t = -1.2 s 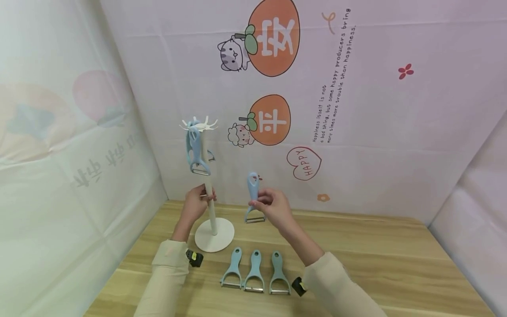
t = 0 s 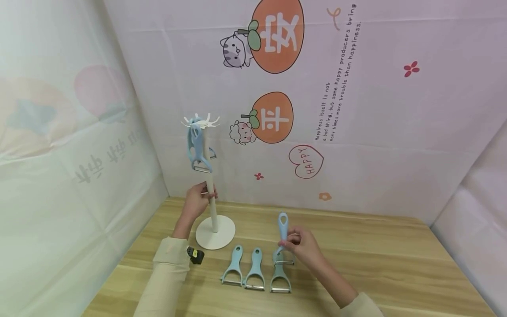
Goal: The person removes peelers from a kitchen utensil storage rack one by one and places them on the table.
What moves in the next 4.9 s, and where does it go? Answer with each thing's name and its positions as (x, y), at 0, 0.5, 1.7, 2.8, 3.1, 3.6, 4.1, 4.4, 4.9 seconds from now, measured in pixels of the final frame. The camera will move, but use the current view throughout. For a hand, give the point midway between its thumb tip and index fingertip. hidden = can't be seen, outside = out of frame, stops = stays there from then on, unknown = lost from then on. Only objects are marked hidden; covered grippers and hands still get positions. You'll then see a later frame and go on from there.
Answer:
blue Y-shaped peeler: (284, 240) (297, 257) (300, 271) stops
right hand: (287, 240) (300, 255) (307, 267) (308, 260) (304, 242) (282, 220) (243, 177) (223, 157) (213, 150)

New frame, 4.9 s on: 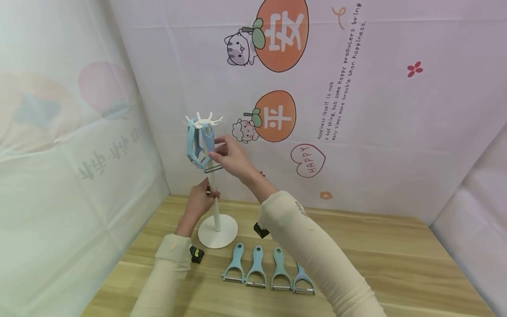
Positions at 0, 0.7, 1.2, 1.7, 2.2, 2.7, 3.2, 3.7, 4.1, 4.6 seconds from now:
blue Y-shaped peeler: (210, 149) (213, 142) (233, 155) (259, 180) (281, 205) (306, 229) (323, 251) (330, 265) (327, 266) (326, 269)
right hand: (217, 148) (216, 145) (234, 158) (259, 183) (283, 208) (306, 231) (324, 253) (332, 266) stops

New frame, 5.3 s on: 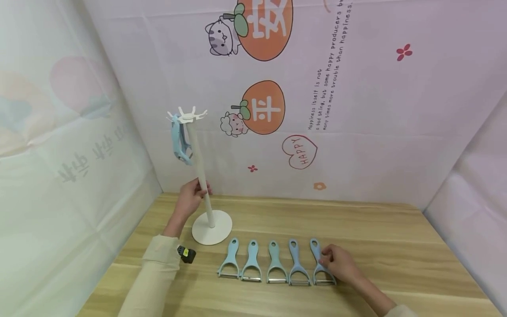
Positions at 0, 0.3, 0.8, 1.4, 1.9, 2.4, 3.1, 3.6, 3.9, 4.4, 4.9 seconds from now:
light turquoise Y-shaped peeler: (177, 142) (177, 142) (177, 142) (177, 142) (177, 142) (177, 142) (177, 142) (177, 142) (191, 144) (190, 139) (210, 151)
right hand: (326, 258) (328, 258) (330, 258) (324, 248) (299, 232) (264, 210) (225, 166) (210, 145) (204, 145) (205, 144) (222, 155)

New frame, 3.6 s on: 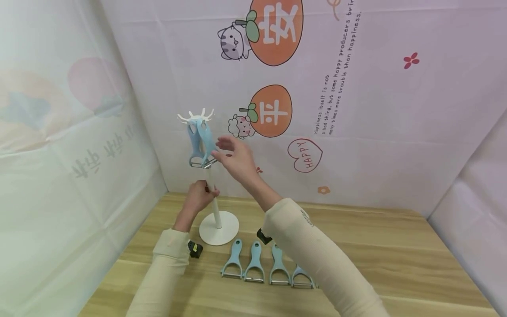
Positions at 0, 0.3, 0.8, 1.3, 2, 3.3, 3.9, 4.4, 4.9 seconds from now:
light turquoise Y-shaped peeler: (207, 144) (210, 143) (210, 139) (228, 150) (260, 187) (320, 240) (347, 257) (353, 266) (353, 269)
right hand: (219, 146) (214, 146) (215, 145) (230, 156) (259, 191) (324, 243) (350, 255) (357, 262) (357, 265)

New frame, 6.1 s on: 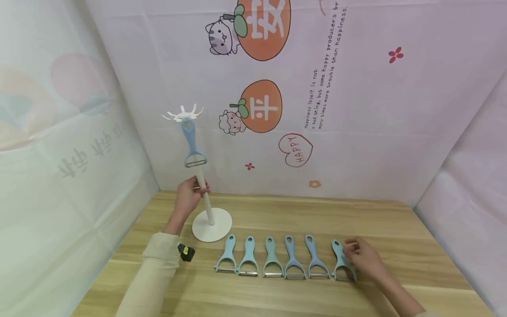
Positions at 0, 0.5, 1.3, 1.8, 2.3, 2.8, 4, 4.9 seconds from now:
blue Y-shaped peeler: (192, 144) (192, 144) (192, 144) (192, 144) (192, 144) (193, 142) (224, 150) (272, 195)
right hand: (350, 245) (332, 229) (272, 206) (241, 179) (224, 153) (205, 144) (228, 156) (273, 201)

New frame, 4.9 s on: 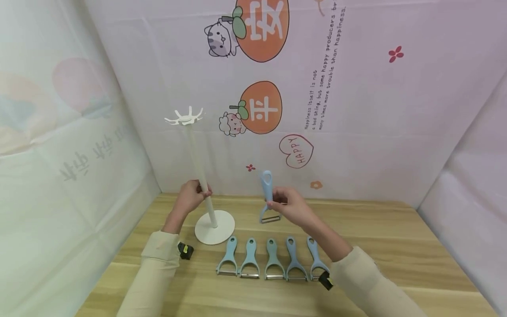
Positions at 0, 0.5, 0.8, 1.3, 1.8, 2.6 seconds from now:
blue Y-shaped peeler: (269, 197) (291, 217) (305, 227) (333, 240) (358, 250) (365, 261)
right hand: (272, 203) (294, 221) (308, 229) (337, 240) (364, 245) (371, 255)

